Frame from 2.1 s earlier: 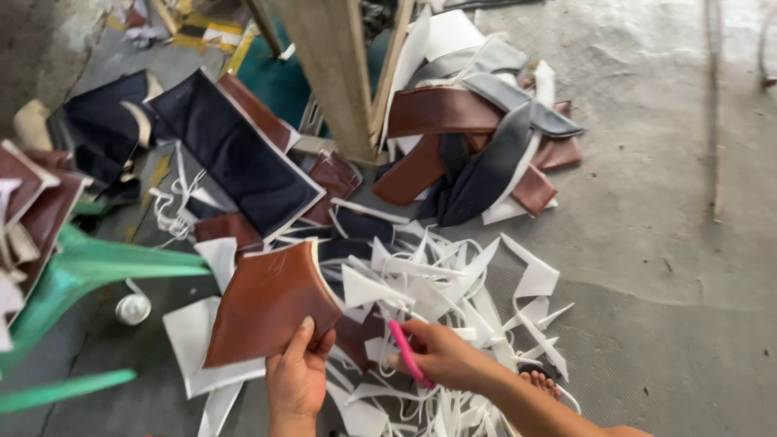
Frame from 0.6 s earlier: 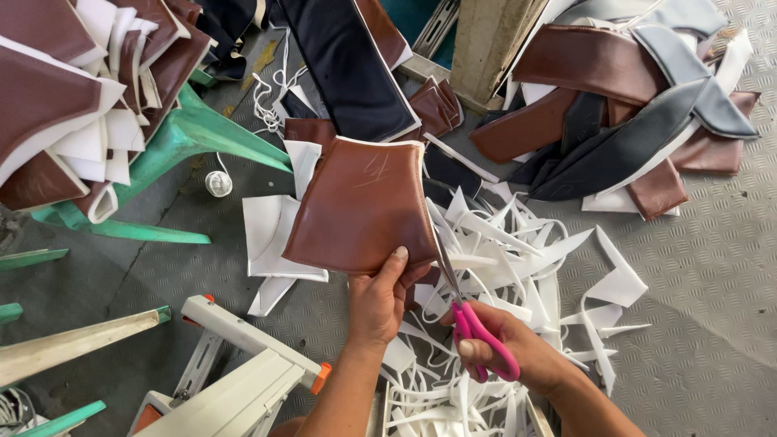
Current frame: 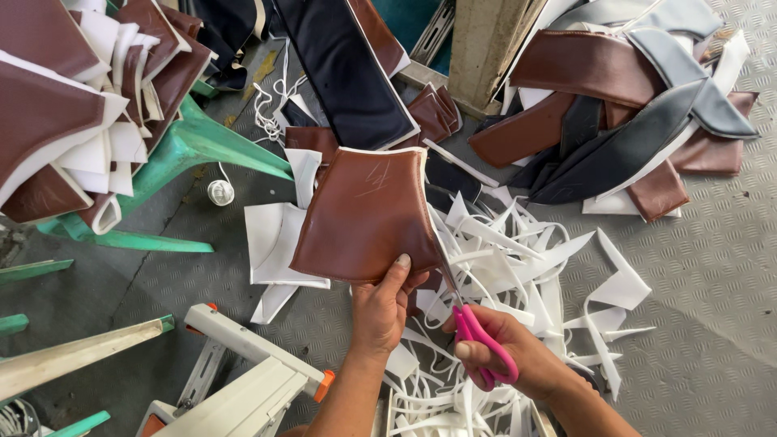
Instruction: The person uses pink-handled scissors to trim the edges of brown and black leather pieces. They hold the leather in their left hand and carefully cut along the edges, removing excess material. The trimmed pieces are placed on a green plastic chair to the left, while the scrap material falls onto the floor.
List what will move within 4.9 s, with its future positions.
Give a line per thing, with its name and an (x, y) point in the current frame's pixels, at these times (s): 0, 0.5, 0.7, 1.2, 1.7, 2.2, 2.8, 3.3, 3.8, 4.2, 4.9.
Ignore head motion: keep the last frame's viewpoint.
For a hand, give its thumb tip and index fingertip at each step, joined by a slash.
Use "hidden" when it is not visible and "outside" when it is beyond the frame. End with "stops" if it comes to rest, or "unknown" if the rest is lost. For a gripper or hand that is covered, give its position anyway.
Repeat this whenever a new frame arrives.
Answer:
pink-handled scissors: (464, 314) (465, 306) (467, 299) (472, 294) (480, 286) (496, 274) (516, 264) (505, 289) (496, 316) (485, 325) (497, 320)
small brown leather piece: (368, 216) (384, 223) (391, 228) (401, 234) (413, 238) (429, 250) (443, 266) (368, 222) (357, 236) (351, 226) (372, 241)
left hand: (404, 257)/(400, 240) (416, 269)/(412, 249) (425, 276)/(423, 258) (434, 283)/(436, 267) (441, 292)/(446, 279) (455, 310)/(459, 290) (461, 332)/(464, 312) (357, 274)/(364, 250) (328, 278)/(330, 243) (323, 274)/(323, 240) (335, 284)/(342, 256)
right hand: (458, 343)/(447, 332) (457, 333)/(444, 321) (460, 328)/(446, 313) (464, 317)/(451, 309) (468, 308)/(459, 302) (483, 298)/(472, 288) (503, 286)/(490, 264) (496, 311)/(483, 302) (513, 356)/(472, 327) (511, 375)/(463, 346) (521, 368)/(477, 342)

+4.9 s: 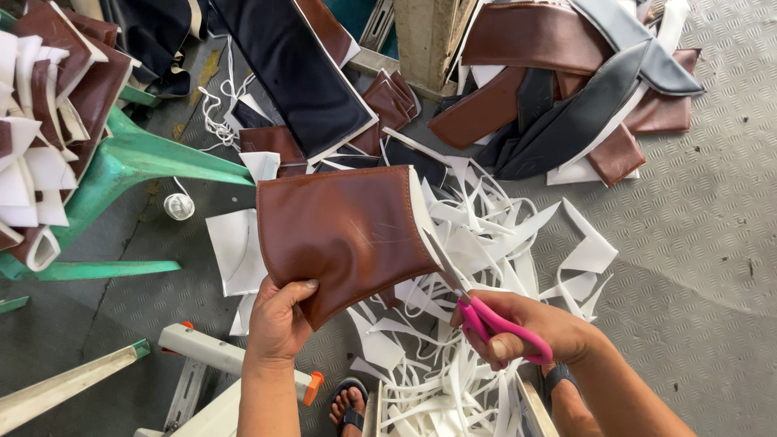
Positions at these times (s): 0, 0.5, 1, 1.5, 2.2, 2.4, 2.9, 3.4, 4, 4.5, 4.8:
pink-handled scissors: (471, 303) (470, 307) (473, 299) (475, 297) (477, 291) (485, 294) (495, 304) (498, 308) (463, 286) (457, 282) (458, 282)
small brown leather piece: (342, 237) (344, 238) (349, 242) (348, 238) (377, 246) (393, 252) (411, 264) (414, 268) (381, 268) (377, 282) (377, 279)
left hand: (309, 285)/(313, 256) (310, 284)/(316, 258) (316, 281)/(321, 253) (333, 278)/(335, 258) (359, 284)/(364, 262) (372, 290)/(373, 262) (388, 296)/(393, 273) (388, 299)/(391, 277) (348, 291)/(355, 271) (334, 299)/(343, 284) (332, 297)/(342, 281)
right hand: (495, 350)/(455, 327) (489, 357)/(455, 327) (471, 342)/(459, 322) (469, 337)/(460, 318) (463, 323)/(456, 303) (467, 318)/(451, 282) (460, 312)/(454, 275) (462, 309)/(459, 285) (445, 326)/(444, 302) (431, 320)/(430, 291) (440, 325)/(435, 291)

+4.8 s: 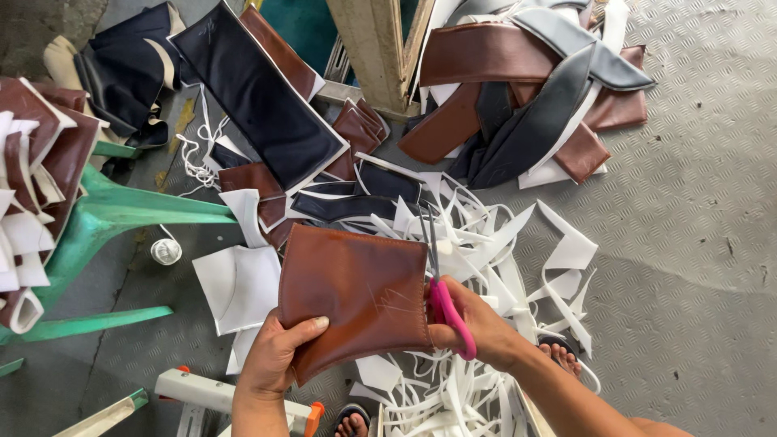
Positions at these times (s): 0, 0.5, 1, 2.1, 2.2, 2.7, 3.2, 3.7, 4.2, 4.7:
pink-handled scissors: (438, 289) (437, 288) hidden hidden hidden (489, 276) (520, 287) (436, 333) (423, 383) (412, 374)
small brown leather piece: (356, 295) (355, 294) (427, 234) (486, 138) stops
large brown leather piece with white backing: (237, 288) (237, 288) (237, 288) (242, 294) (244, 299) (324, 323) (339, 372) (234, 294) (227, 294) (214, 284)
left hand: (320, 319)/(330, 302) (319, 318)/(329, 301) (425, 256)/(435, 243) (312, 325)/(303, 322) (302, 324)/(296, 321) (234, 341)/(230, 325) (286, 327)/(340, 294) (254, 318)/(250, 286) (251, 318)/(243, 285) (237, 325)/(224, 295)
right hand: (424, 333)/(419, 301) (420, 323)/(420, 306) (425, 420)/(420, 411) (492, 371)/(496, 347) (491, 369)/(496, 343) (467, 294)/(468, 288) (488, 286)/(485, 261) (427, 355)/(422, 343) outside/(415, 398) (419, 428)/(411, 394)

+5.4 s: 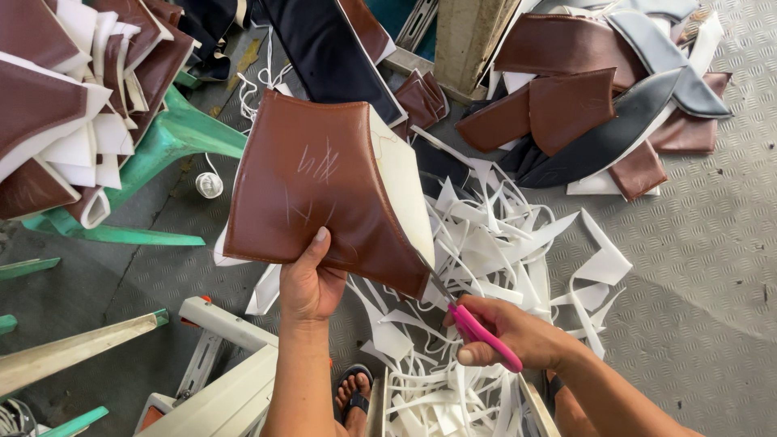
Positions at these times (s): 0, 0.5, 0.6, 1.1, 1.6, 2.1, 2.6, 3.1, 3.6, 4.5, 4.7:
pink-handled scissors: (459, 312) (460, 311) (461, 311) (463, 305) (467, 308) (473, 312) (483, 318) (485, 319) (491, 331) (469, 278) (467, 280)
large brown leather piece with white backing: (325, 192) (327, 192) (328, 193) (348, 194) (356, 201) (370, 208) (379, 210) (380, 213) (396, 222) stops
left hand: (322, 232)/(313, 206) (324, 232)/(314, 207) (327, 233)/(317, 208) (345, 243)/(338, 215) (355, 248)/(349, 219) (370, 255)/(373, 238) (378, 257)/(385, 248) (378, 262)/(383, 243) (396, 268)/(408, 259) (399, 274)/(405, 251) (399, 273)/(404, 249)
right hand: (459, 357)/(450, 327) (454, 350)/(455, 332) (454, 349)/(454, 332) (452, 342)/(450, 325) (456, 338)/(446, 320) (449, 333)/(456, 319) (460, 336)/(449, 311) (460, 339)/(449, 315) (451, 305)/(437, 283) (463, 310)/(441, 276) (461, 306)/(438, 278)

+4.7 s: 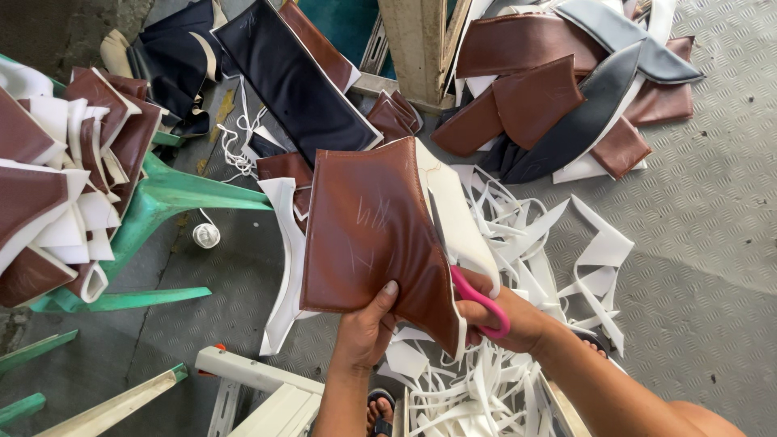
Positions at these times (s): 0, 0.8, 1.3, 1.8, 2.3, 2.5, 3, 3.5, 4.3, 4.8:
pink-handled scissors: (458, 279) (461, 270) (473, 250) (483, 238) (498, 270) (493, 311) (489, 325) (490, 322) (491, 316) (489, 310)
large brown leather piece with white backing: (380, 237) (391, 244) (403, 255) (413, 263) (346, 268) (335, 285) (335, 286) (341, 287) (346, 280) (346, 278)
left hand: (391, 284)/(393, 260) (400, 295)/(402, 269) (410, 307)/(410, 277) (416, 314)/(417, 286) (333, 323)/(328, 277) (314, 320)/(313, 282) (294, 320)/(295, 283) (307, 317)/(304, 287) (313, 312)/(311, 285) (322, 312)/(319, 284)
right hand: (454, 305)/(431, 281) (459, 287)/(436, 277) (475, 271)/(449, 248) (480, 260)/(459, 246) (504, 306)/(482, 283) (521, 351)/(481, 332) (538, 371)/(481, 353) (513, 365)/(480, 340) (495, 364)/(485, 337) (490, 353)/(483, 330)

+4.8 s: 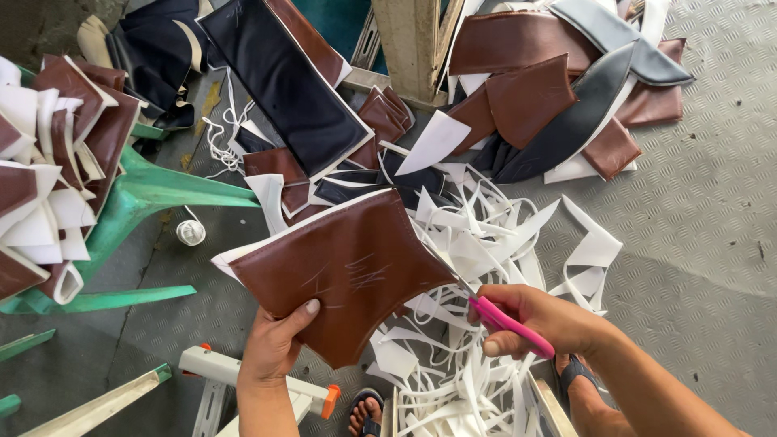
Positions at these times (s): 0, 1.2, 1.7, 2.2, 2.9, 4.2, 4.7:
pink-handled scissors: (482, 306) (497, 337) (483, 350) (483, 345) (483, 343) (485, 348) (497, 356)
large brown leather piece with white backing: (338, 269) (401, 341) (393, 341) (394, 339) (393, 338) (414, 338) (430, 345)
left hand: (312, 304)/(310, 275) (382, 315)/(391, 303) (382, 322)/(392, 308) (382, 321)/(392, 309) (383, 318)/(392, 306) (401, 314)/(405, 305) (415, 325)/(420, 317)
right hand: (482, 349)/(476, 326) (514, 389)/(500, 361) (501, 402)/(484, 371) (500, 398)/(485, 366) (491, 392)/(483, 364) (478, 391)/(461, 353) (472, 394)/(452, 353)

